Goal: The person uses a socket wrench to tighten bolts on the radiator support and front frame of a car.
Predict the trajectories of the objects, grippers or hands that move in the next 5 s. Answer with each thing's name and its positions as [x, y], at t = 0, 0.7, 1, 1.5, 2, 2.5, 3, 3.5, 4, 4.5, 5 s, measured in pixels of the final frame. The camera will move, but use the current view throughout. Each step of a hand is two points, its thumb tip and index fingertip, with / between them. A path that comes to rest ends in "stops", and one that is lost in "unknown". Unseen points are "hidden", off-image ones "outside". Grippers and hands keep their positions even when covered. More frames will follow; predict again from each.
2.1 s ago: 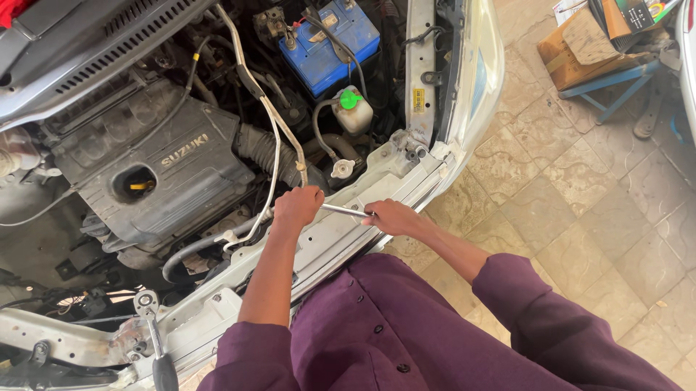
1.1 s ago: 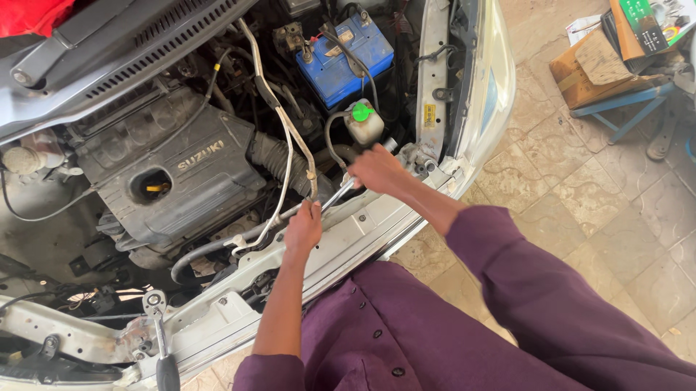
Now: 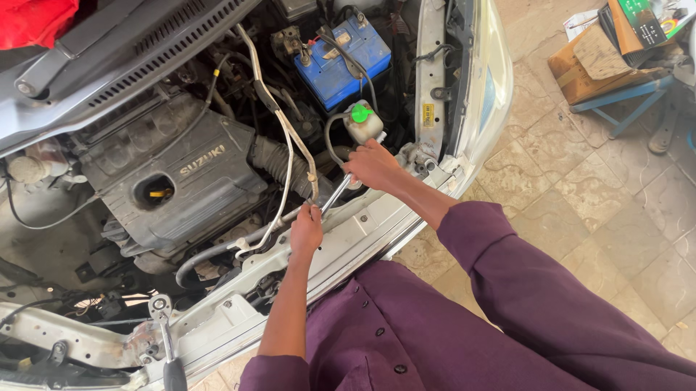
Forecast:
long chrome socket wrench: [347, 179] [360, 217] [352, 186] [358, 200] [347, 177] [338, 170] [354, 197] [349, 246] [318, 267] [312, 267] [361, 206]
left hand: [316, 207]/[315, 212] [322, 208]/[317, 213] [319, 214]/[316, 217] [317, 202]/[313, 210] [321, 203]/[317, 215] [324, 205]/[316, 214] [321, 208]/[317, 212] [323, 212]/[314, 204] [325, 216]/[313, 208] [323, 220]/[318, 212] [305, 204]/[311, 210]
right hand: [356, 179]/[356, 177] [371, 222]/[373, 219] [358, 186]/[358, 185] [366, 204]/[369, 199] [352, 173]/[351, 172] [345, 166]/[343, 163] [356, 199]/[368, 190] [349, 254]/[359, 256] [313, 277]/[313, 280] [301, 271]/[305, 273] [365, 207]/[371, 208]

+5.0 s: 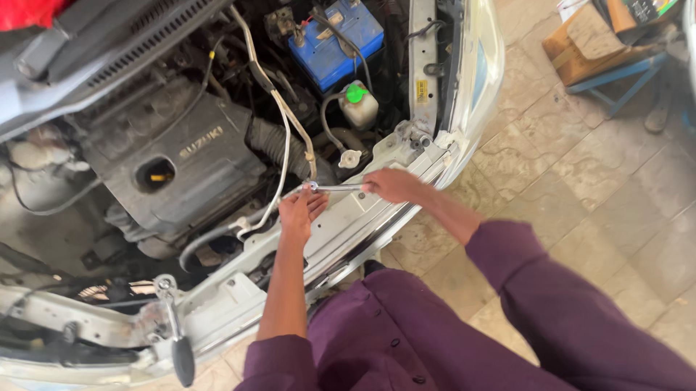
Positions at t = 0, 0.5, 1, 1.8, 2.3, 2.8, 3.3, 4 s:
long chrome socket wrench: [361, 188] [356, 185] [353, 190] [349, 221] [352, 182] [356, 199] [362, 217] [358, 195]
left hand: [307, 186]/[312, 193] [310, 191]/[310, 196] [310, 197]/[307, 200] [316, 199]/[310, 195] [314, 200]/[311, 210] [308, 201]/[307, 208] [308, 200]/[304, 201] [314, 197]/[305, 205]
right hand: [365, 188]/[371, 191] [359, 184]/[363, 182] [359, 193]/[358, 186] [356, 230]/[360, 230] [361, 181]/[367, 178] [367, 197]/[373, 198] [363, 220]/[372, 224] [360, 196]/[370, 195]

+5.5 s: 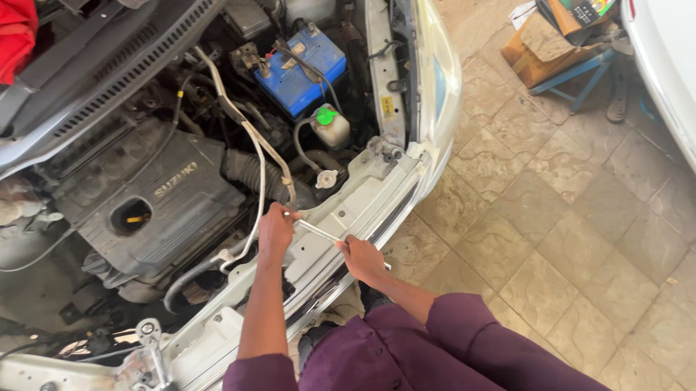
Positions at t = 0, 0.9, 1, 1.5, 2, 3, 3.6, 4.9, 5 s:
long chrome socket wrench: [335, 239] [398, 238] [394, 237] [389, 246] [364, 251] [452, 151] [432, 121] [416, 126] [417, 124]
left hand: [298, 214]/[287, 215] [356, 240]/[347, 238] [350, 238]/[340, 237] [341, 263]/[332, 266] [314, 268]/[310, 269] [416, 146]/[399, 154] [404, 100]/[398, 98] [402, 76]/[399, 66] [402, 76]/[396, 67]
right hand: [337, 241]/[348, 248] [398, 242]/[404, 235] [390, 243]/[399, 240] [384, 258]/[396, 248] [365, 256]/[372, 247] [446, 155]/[455, 159] [431, 121]/[438, 136] [412, 121]/[413, 128] [413, 120]/[414, 127]

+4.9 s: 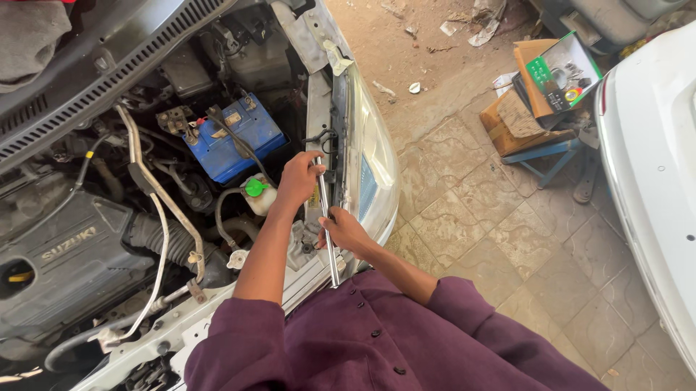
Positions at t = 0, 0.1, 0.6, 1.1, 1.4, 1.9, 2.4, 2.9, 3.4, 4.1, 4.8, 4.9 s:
long chrome socket wrench: [327, 223] [329, 220] [334, 217] [322, 226] [336, 221] [356, 201] [326, 221] [335, 217] [307, 226] [330, 217] [303, 216] [300, 216]
left hand: [322, 167]/[321, 155] [321, 166]/[318, 154] [322, 163]/[316, 154] [312, 170]/[309, 161] [319, 165]/[314, 157] [312, 172]/[310, 173] [324, 164]/[318, 155] [322, 160]/[316, 155] [322, 166]/[321, 159] [311, 159]/[308, 157] [321, 162]/[324, 157] [320, 160]/[322, 154]
right hand: [322, 218]/[324, 224] [323, 217]/[325, 223] [327, 214]/[330, 222] [316, 224]/[318, 228] [326, 218]/[330, 224] [351, 204]/[354, 202] [317, 214]/[316, 221] [326, 214]/[326, 221] [300, 214]/[301, 223] [321, 210]/[322, 219] [299, 204]/[294, 215] [300, 204]/[295, 215]

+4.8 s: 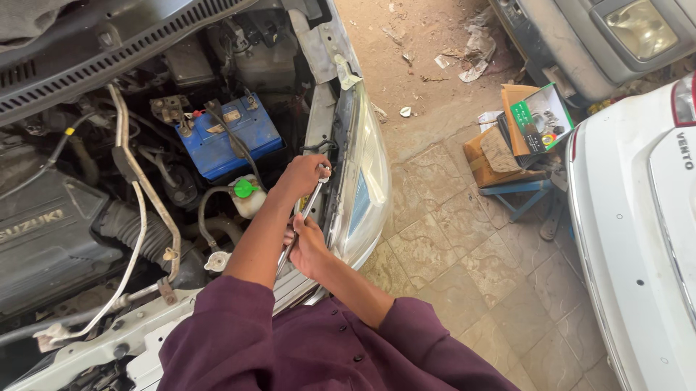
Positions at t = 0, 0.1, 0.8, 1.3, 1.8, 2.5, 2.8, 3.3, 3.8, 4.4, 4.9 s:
long chrome socket wrench: [301, 224] [298, 223] [329, 230] [314, 234] [329, 230] [335, 228] [317, 236] [325, 232] [345, 220] [328, 230] [351, 194]
left hand: [324, 172]/[327, 167] [323, 170]/[325, 164] [317, 174]/[312, 171] [329, 172]/[325, 166] [328, 177]/[311, 168] [324, 176]/[310, 172] [331, 178]/[318, 170] [324, 173]/[312, 169] [321, 170]/[311, 171] [326, 173]/[315, 171] [316, 168]/[304, 174]
right hand: [298, 211]/[292, 222] [299, 212]/[293, 222] [320, 222]/[320, 234] [306, 220]/[308, 230] [322, 224]/[326, 236] [326, 228]/[327, 240] [310, 225]/[309, 238] [316, 224]/[315, 236] [331, 217]/[338, 228] [318, 224]/[320, 235] [348, 199]/[353, 195]

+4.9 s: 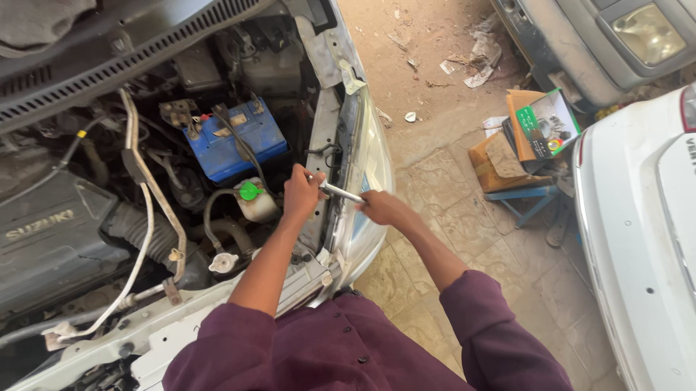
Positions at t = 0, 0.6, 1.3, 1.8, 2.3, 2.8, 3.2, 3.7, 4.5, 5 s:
long chrome socket wrench: [358, 200] [329, 240] [348, 225] [332, 238] [345, 232] [343, 235] [350, 230] [356, 222] [344, 233] [313, 235]
left hand: [323, 174]/[312, 180] [338, 182]/[329, 181] [326, 174]/[319, 176] [331, 180]/[322, 177] [333, 177]/[323, 177] [340, 176]/[329, 177] [337, 184]/[320, 179] [336, 177]/[319, 174] [337, 181]/[323, 178] [336, 182]/[326, 174]
right hand: [354, 205]/[360, 202] [322, 235]/[323, 246] [341, 226]/[344, 232] [324, 238]/[329, 246] [339, 232]/[338, 242] [335, 234]/[333, 244] [343, 231]/[344, 243] [350, 227]/[353, 232] [337, 233]/[337, 242] [300, 229]/[302, 234]

